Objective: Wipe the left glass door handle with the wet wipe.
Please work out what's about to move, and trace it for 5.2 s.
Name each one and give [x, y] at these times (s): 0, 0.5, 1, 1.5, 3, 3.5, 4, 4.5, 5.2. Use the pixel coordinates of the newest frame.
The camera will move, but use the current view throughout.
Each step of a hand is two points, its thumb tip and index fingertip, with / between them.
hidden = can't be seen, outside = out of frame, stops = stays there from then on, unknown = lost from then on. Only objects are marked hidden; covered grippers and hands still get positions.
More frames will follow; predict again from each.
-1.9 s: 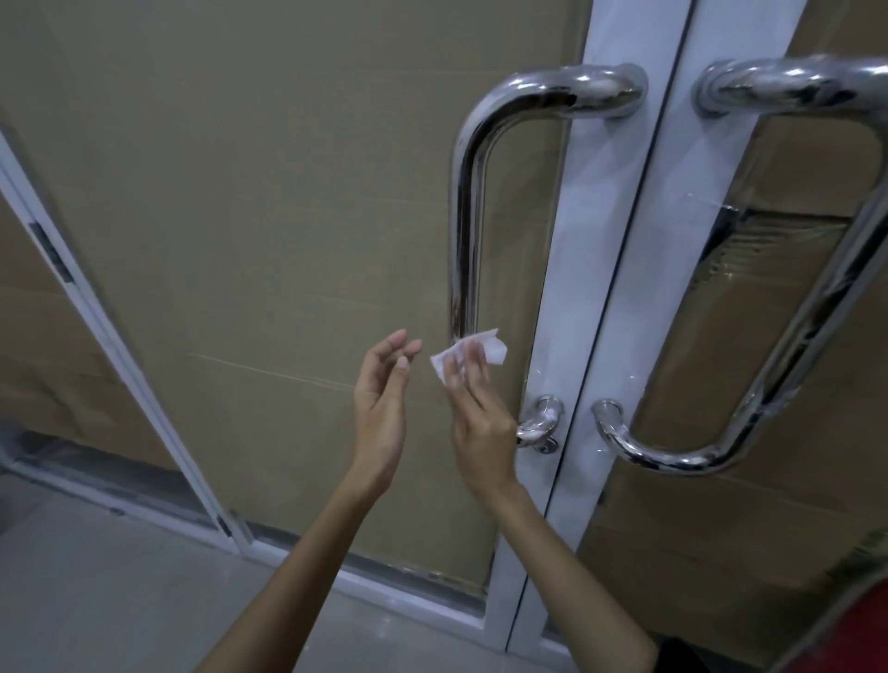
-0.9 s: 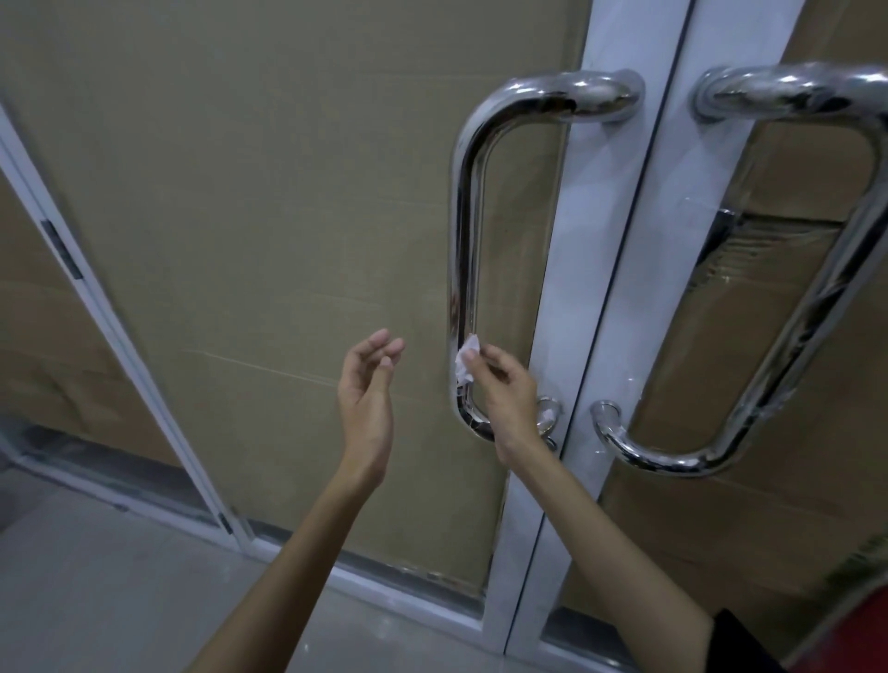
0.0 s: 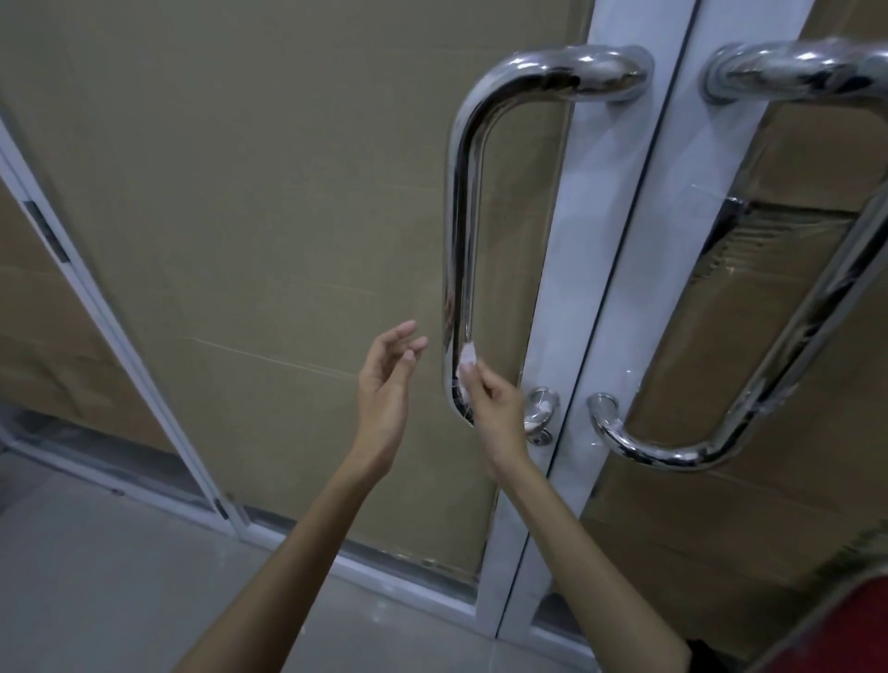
white wet wipe: [466, 359] [472, 379] [467, 418] [476, 418] [431, 320] [451, 339] [441, 340] [457, 332] [493, 416]
left hand: [410, 356]/[416, 328] [394, 361]/[400, 335] [377, 367]/[369, 340] [389, 379]/[382, 353] [430, 328]/[431, 336] [452, 326]/[459, 316] [440, 339]/[461, 359] [455, 345]/[452, 310] [455, 406]/[492, 396]
right hand: [461, 364]/[449, 376] [460, 377]/[478, 411] [491, 429]/[459, 399] [492, 421]/[474, 402] [518, 396]/[503, 387] [506, 395]/[491, 388] [502, 394]/[487, 389] [509, 398]/[495, 393] [542, 415]/[528, 410]

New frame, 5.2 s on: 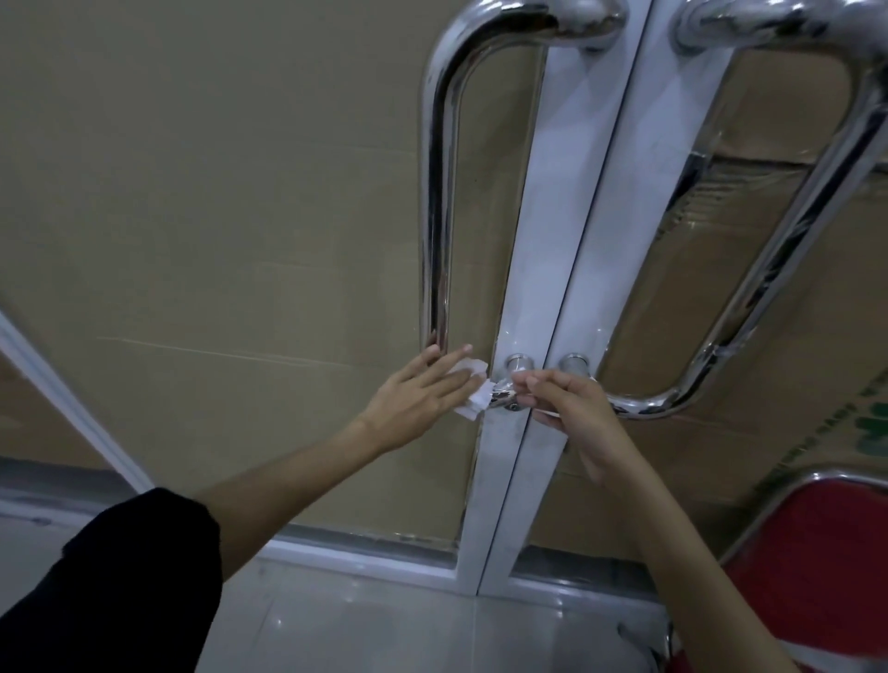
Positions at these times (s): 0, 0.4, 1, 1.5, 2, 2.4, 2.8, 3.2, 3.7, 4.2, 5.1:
white wet wipe: [473, 387] [488, 388] [483, 388] [416, 348] [442, 367] [469, 379] [423, 378] [481, 382] [499, 391] [503, 387] [571, 335]
left hand: [435, 382]/[470, 368] [445, 392]/[492, 375] [445, 381]/[476, 377] [416, 348]/[437, 346] [437, 367]/[458, 358] [460, 386]/[475, 369] [421, 382]/[430, 368] [454, 408]/[478, 371] [463, 403]/[495, 376] [476, 407]/[502, 386] [512, 368]/[513, 334]
right hand: [527, 381]/[512, 377] [559, 395]/[542, 391] [533, 402]/[516, 398] [504, 386]/[488, 382] [519, 380]/[504, 379] [545, 390]/[529, 383] [575, 403]/[560, 397] [549, 391]/[535, 388] [586, 397]/[572, 390] [593, 408]/[581, 399] [571, 319]/[563, 314]

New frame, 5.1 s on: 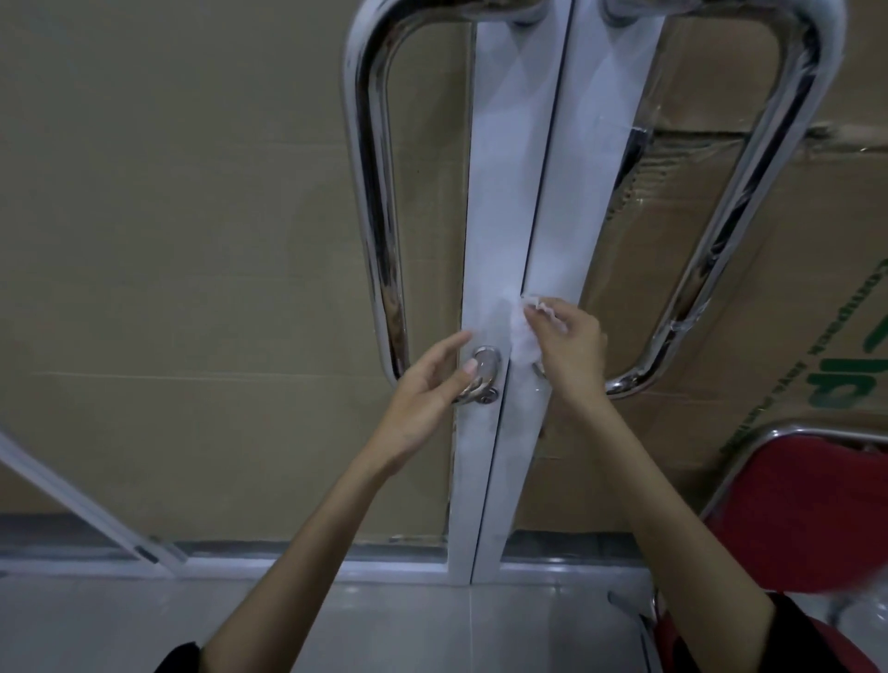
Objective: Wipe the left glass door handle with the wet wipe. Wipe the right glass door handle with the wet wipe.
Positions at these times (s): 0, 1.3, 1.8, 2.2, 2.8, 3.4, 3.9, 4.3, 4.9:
white wet wipe: [533, 323] [486, 395] [487, 376] [488, 361] [476, 395] [455, 370] [494, 401] [548, 392] [547, 366]
left hand: [474, 364]/[473, 328] [443, 396]/[452, 368] [438, 394]/[444, 368] [435, 393]/[441, 367] [433, 396]/[438, 372] [412, 392]/[419, 369] [478, 393]/[486, 364] [549, 381]/[537, 378] [532, 384]/[546, 367]
right hand: [531, 307]/[523, 302] [495, 372]/[478, 367] [463, 357]/[460, 381] [479, 370]/[487, 360] [487, 388]/[466, 378] [466, 388]/[466, 358] [509, 401]/[498, 386] [565, 385]/[552, 376] [637, 375]/[620, 371]

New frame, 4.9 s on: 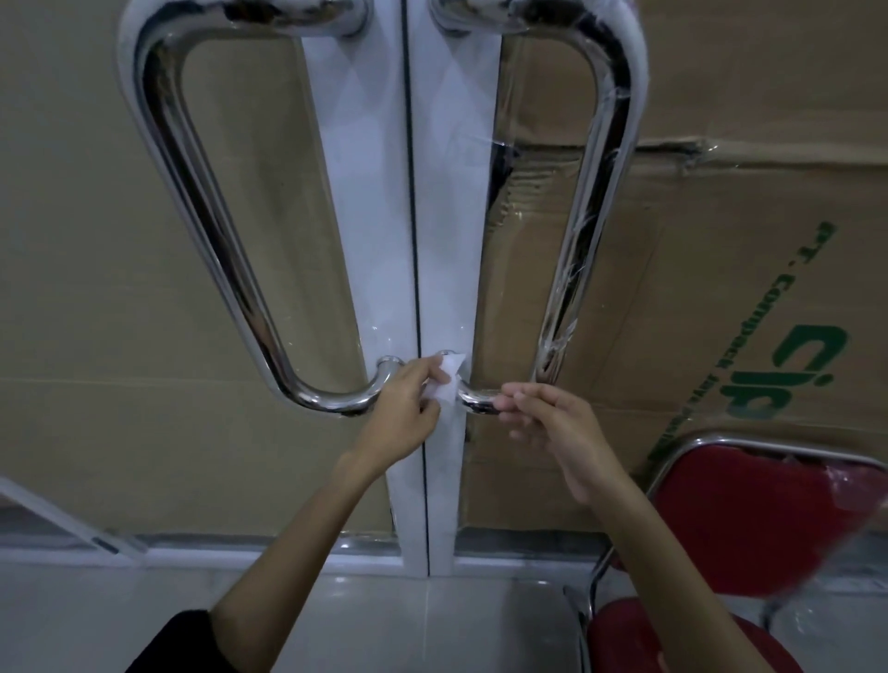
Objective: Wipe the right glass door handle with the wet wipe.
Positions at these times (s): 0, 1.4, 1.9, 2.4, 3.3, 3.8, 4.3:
white wet wipe: [444, 379] [467, 375] [476, 371] [478, 377] [455, 366] [474, 398] [489, 385]
left hand: [428, 396]/[444, 379] [474, 381]/[472, 380] [474, 390]/[472, 383] [479, 387]/[483, 381] [450, 373]/[447, 354] [447, 395]/[472, 390] [499, 421]/[502, 393]
right hand: [516, 393]/[501, 388] [517, 400]/[497, 395] [547, 406]/[526, 399] [550, 403]/[529, 396] [532, 403]/[511, 397] [544, 407]/[524, 402] [578, 410]/[558, 404]

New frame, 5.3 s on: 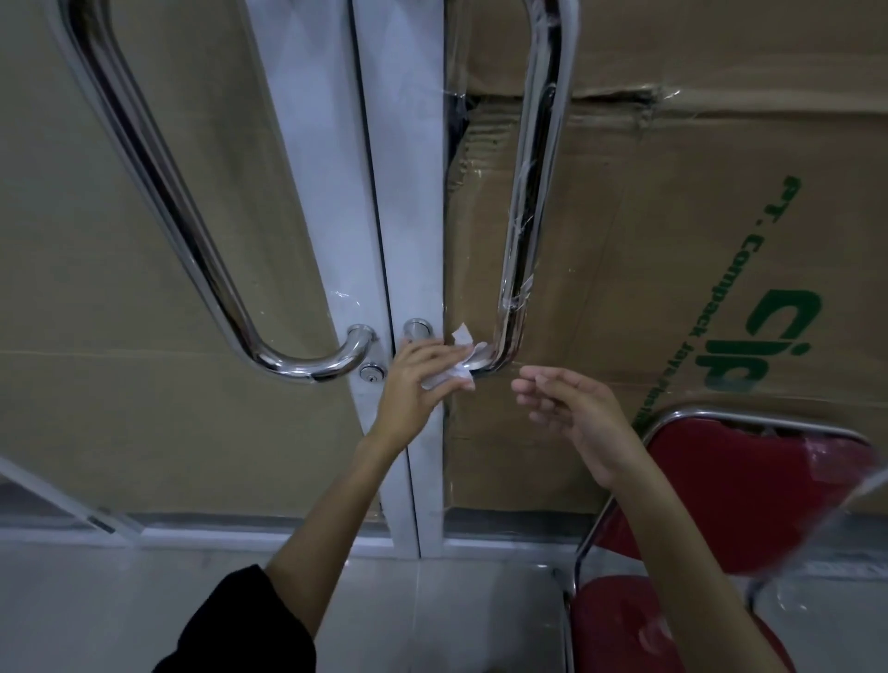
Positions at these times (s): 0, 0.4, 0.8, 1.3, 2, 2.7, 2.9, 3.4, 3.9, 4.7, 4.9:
white wet wipe: [459, 358] [456, 349] [498, 363] [565, 352] [522, 324] [508, 335] [504, 330] [507, 328] [515, 318] [517, 326] [520, 268]
left hand: [469, 378]/[467, 344] [453, 366]/[457, 344] [494, 381]/[508, 366] [508, 387]/[511, 343] [440, 351]/[428, 308] [436, 337]/[439, 302] [446, 330]/[448, 294] [444, 327]/[447, 290] [441, 318]/[442, 280] [447, 315]/[446, 278] [420, 317]/[416, 280]
right hand: [536, 377]/[519, 371] [531, 373]/[514, 365] [523, 375]/[492, 373] [583, 357]/[563, 348] [533, 318]/[524, 320] [535, 312]/[510, 307] [530, 315]/[506, 314] [532, 308]/[503, 307] [533, 296]/[504, 292] [509, 333]/[484, 310] [510, 264]/[502, 238]

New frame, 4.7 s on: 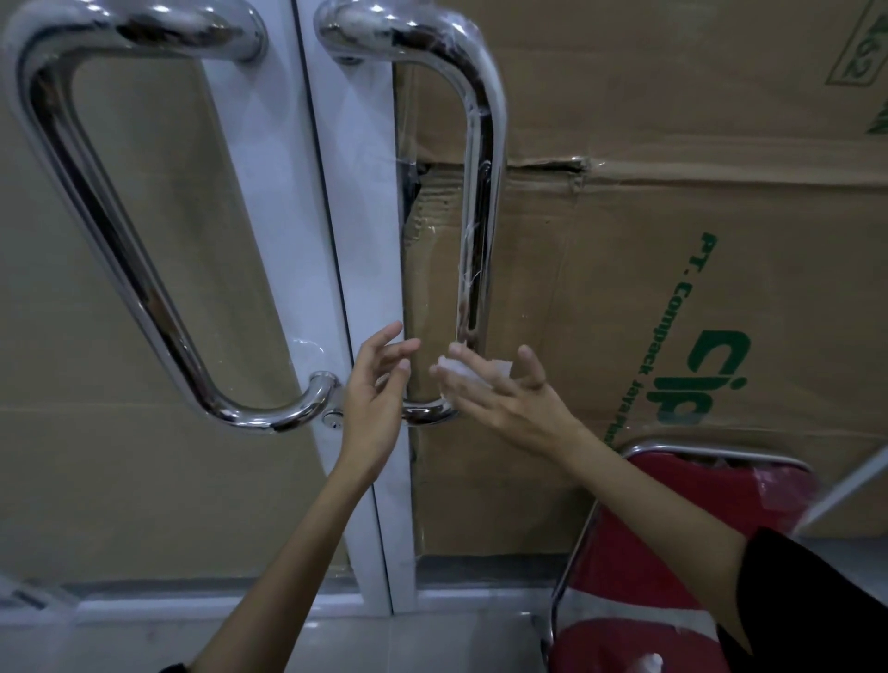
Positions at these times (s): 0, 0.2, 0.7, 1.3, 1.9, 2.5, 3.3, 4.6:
white wet wipe: [475, 370] [473, 317] [472, 347] [471, 380] [455, 318] [475, 278] [478, 344] [448, 366]
left hand: [406, 362]/[404, 327] [379, 364]/[375, 329] [363, 361]/[361, 327] [362, 365]/[365, 333] [398, 350]/[409, 318] [403, 319]/[415, 286] [416, 334]/[428, 300] [386, 347]/[395, 312]
right hand: [467, 377]/[442, 356] [464, 312]/[455, 290] [455, 334]/[466, 336] [485, 374]/[459, 358] [451, 317]/[439, 296] [468, 282]/[462, 254] [494, 310]/[473, 318] [459, 386]/[448, 378]

